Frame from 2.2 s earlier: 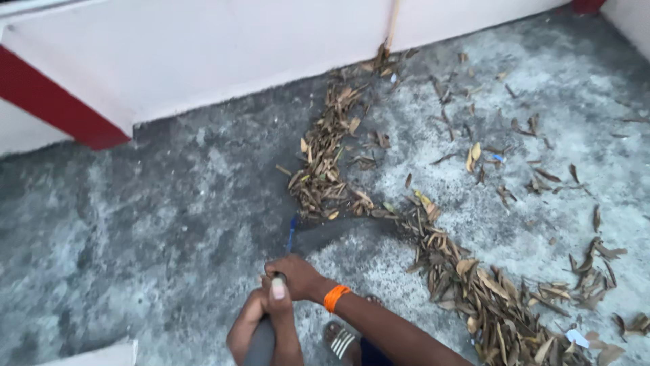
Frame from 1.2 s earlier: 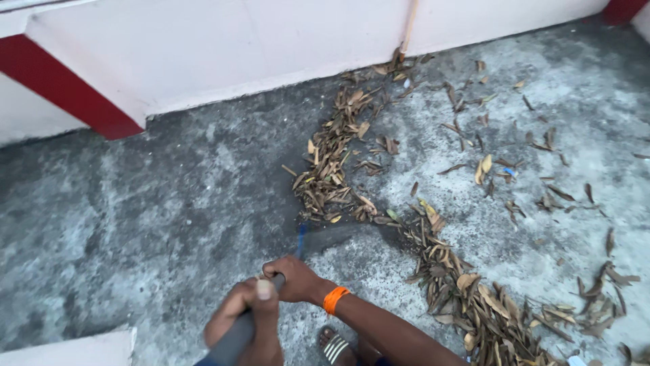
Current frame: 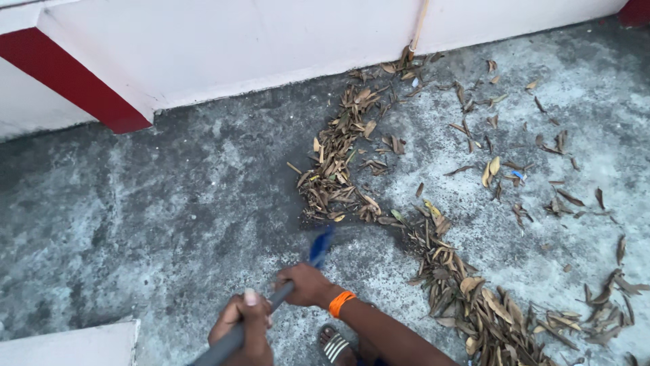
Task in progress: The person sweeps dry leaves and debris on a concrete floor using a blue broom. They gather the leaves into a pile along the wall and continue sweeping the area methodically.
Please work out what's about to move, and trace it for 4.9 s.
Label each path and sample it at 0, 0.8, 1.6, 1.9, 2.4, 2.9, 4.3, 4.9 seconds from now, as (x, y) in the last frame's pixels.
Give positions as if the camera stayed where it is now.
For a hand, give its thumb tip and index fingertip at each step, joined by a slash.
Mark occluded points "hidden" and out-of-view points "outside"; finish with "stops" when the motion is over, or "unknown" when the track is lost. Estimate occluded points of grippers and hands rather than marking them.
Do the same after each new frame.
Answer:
blue broom with grey handle: (283, 292) (293, 260) (303, 260) (293, 250) (284, 259) (283, 254) (261, 239) (254, 240)
pile of dry leaves: (337, 171) (338, 164) (351, 161) (341, 153) (321, 152) (324, 149) (320, 138) (318, 140)
left hand: (250, 296)/(264, 318) (293, 276)/(296, 297) (249, 257)/(261, 288) (310, 258)/(310, 280) (266, 265)/(268, 289) (259, 257)/(265, 276) (257, 238)/(259, 259) (208, 248)/(215, 266)
right hand: (277, 290)/(288, 291) (275, 260)/(292, 262) (306, 252)/(314, 254) (275, 253)/(291, 251) (278, 257)/(291, 256) (282, 250)/(293, 250) (253, 246)/(264, 243) (247, 231)/(264, 241)

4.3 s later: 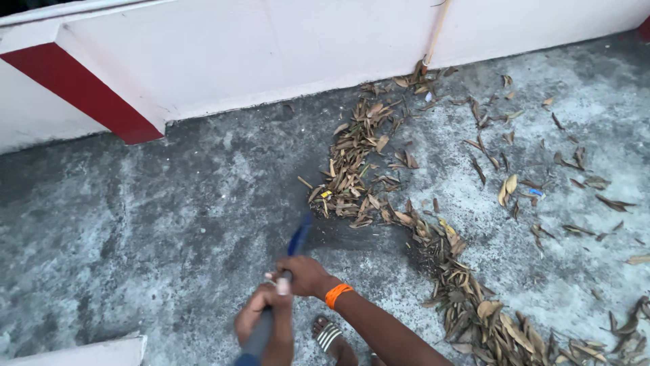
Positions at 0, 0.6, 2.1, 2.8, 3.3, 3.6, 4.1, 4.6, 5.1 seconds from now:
blue broom with grey handle: (283, 279) (278, 283) (295, 284) (288, 270) (297, 283) (294, 284) (279, 274) (286, 274) (282, 261)
pile of dry leaves: (350, 178) (348, 180) (346, 182) (346, 182) (346, 182) (346, 182) (346, 182) (343, 177) (338, 171)
left hand: (284, 286)/(285, 309) (234, 300)/(241, 320) (258, 279)/(267, 304) (272, 285)/(279, 308) (255, 279)/(265, 304) (230, 281)/(244, 309) (278, 293)/(281, 313) (228, 281)/(241, 303) (277, 280)/(277, 303)
right hand: (273, 281)/(283, 277) (267, 267)/(285, 278) (303, 281)/(303, 277) (274, 261)/(292, 269) (303, 275)/(312, 277) (301, 276)/(308, 278) (266, 274)/(283, 272) (292, 267)/(302, 268) (270, 254)/(286, 258)

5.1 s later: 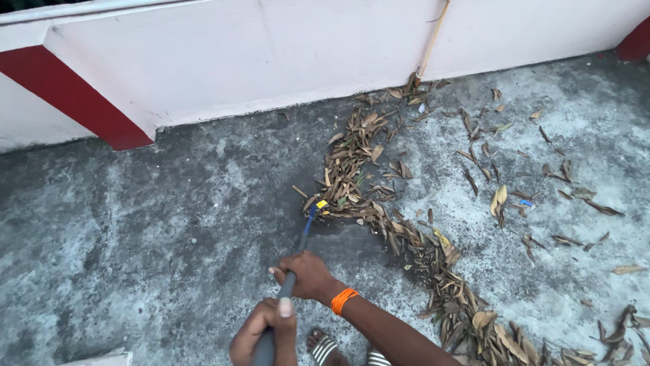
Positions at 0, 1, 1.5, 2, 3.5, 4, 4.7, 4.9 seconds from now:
blue broom with grey handle: (288, 282) (263, 251) (285, 233) (291, 233) (289, 217) (301, 221) (297, 201) (295, 208)
pile of dry leaves: (349, 191) (341, 177) (345, 169) (357, 166) (366, 168) (366, 174) stops
left hand: (287, 305)/(287, 329) (241, 270)/(241, 287) (266, 229)/(266, 249) (251, 224)/(256, 243) (229, 208)/(241, 229) (277, 207)/(283, 229) (290, 197)/(290, 219) (283, 190)/(284, 211)
right hand: (274, 272)/(289, 276) (254, 241)/(269, 251) (282, 236)/(288, 235) (293, 233)/(300, 234) (290, 216)/(296, 223) (296, 222)/(304, 226) (281, 204)/(296, 212) (289, 214)/(295, 216)

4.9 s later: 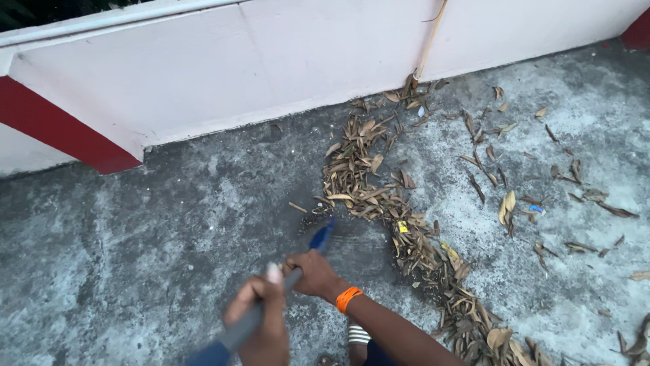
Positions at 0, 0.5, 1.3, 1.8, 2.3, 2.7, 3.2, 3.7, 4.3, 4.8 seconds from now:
blue broom with grey handle: (291, 278) (285, 282) (272, 286) (274, 290) (256, 275) (244, 256) (230, 251) (231, 239) (221, 244) (216, 238)
pile of dry leaves: (370, 197) (370, 197) (370, 197) (370, 197) (370, 197) (370, 197) (348, 187) (318, 169) (311, 165) (300, 167)
left hand: (275, 276)/(279, 303) (222, 276)/(233, 295) (257, 290)/(265, 312) (225, 290)/(236, 317) (154, 275)/(168, 301) (236, 261)/(237, 286) (139, 244)/(158, 262) (219, 255)/(222, 275) (96, 247)/(121, 268) (159, 229)/(187, 247)
right hand: (287, 272)/(293, 274) (293, 280)/(295, 277) (270, 290)/(272, 285) (276, 293)/(281, 288) (261, 271)/(270, 274) (239, 256)/(248, 254) (240, 247)/(249, 251) (228, 239)/(240, 240) (235, 241)/(242, 243) (222, 240)/(229, 239)

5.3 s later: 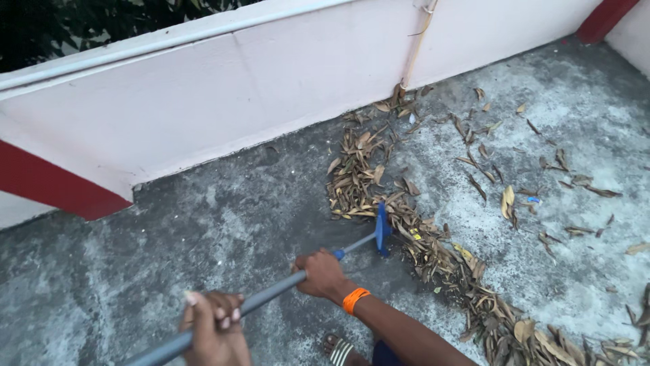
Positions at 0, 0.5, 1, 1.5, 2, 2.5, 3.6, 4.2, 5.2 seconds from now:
blue broom with grey handle: (291, 281) (302, 251) (326, 233) (333, 210) (338, 214) (340, 200) (348, 210) (336, 186) (327, 161)
pile of dry leaves: (386, 207) (395, 181) (417, 159) (425, 145) (434, 146) (441, 138) (441, 138) (441, 138) (426, 115)
left hand: (187, 296)/(215, 317) (285, 249)/(298, 263) (250, 230)/(269, 249) (333, 200)/(339, 222) (278, 200)/(296, 220) (344, 181)/(351, 206) (335, 193)/(351, 213) (295, 168)/(310, 186) (310, 139)/(317, 160)
right hand: (294, 272)/(302, 275) (291, 251)/(304, 249) (322, 233)/(330, 236) (316, 213)/(325, 215) (335, 218)/(339, 220) (320, 210)/(330, 210) (341, 223)/(343, 215) (322, 188)/(335, 196) (313, 169)/(325, 175)

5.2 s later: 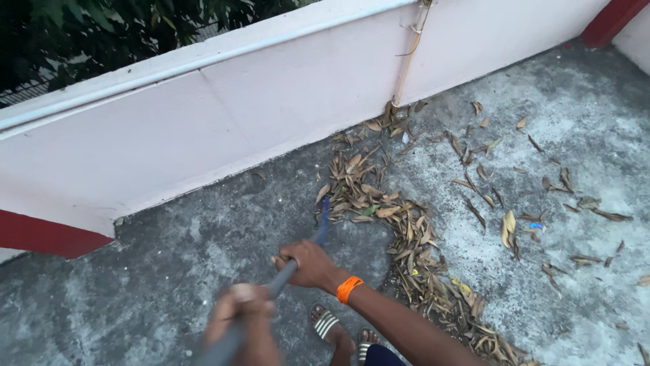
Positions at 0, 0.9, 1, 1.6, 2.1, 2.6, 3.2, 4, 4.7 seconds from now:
blue broom with grey handle: (285, 271) (272, 264) (275, 263) (278, 251) (263, 223) (284, 222) (283, 186) (291, 180) (303, 187)
pile of dry leaves: (402, 219) (388, 208) (388, 208) (387, 211) (395, 197) (395, 197) (395, 197) (402, 182) (406, 186)
left hand: (245, 288)/(261, 298) (203, 275)/(217, 291) (238, 278)/(244, 277) (212, 249)/(229, 267) (231, 226)/(238, 244) (238, 205)/(250, 220) (277, 174)/(281, 197) (252, 160)/(271, 182) (248, 160)/(260, 179)
right hand: (277, 262)/(292, 266) (272, 256)/(285, 261) (268, 256)/(283, 259) (291, 245)/(301, 245) (262, 220)/(273, 224) (297, 231)/(299, 226) (272, 196)/(286, 197) (288, 184)/(299, 189) (314, 192)/(323, 195)

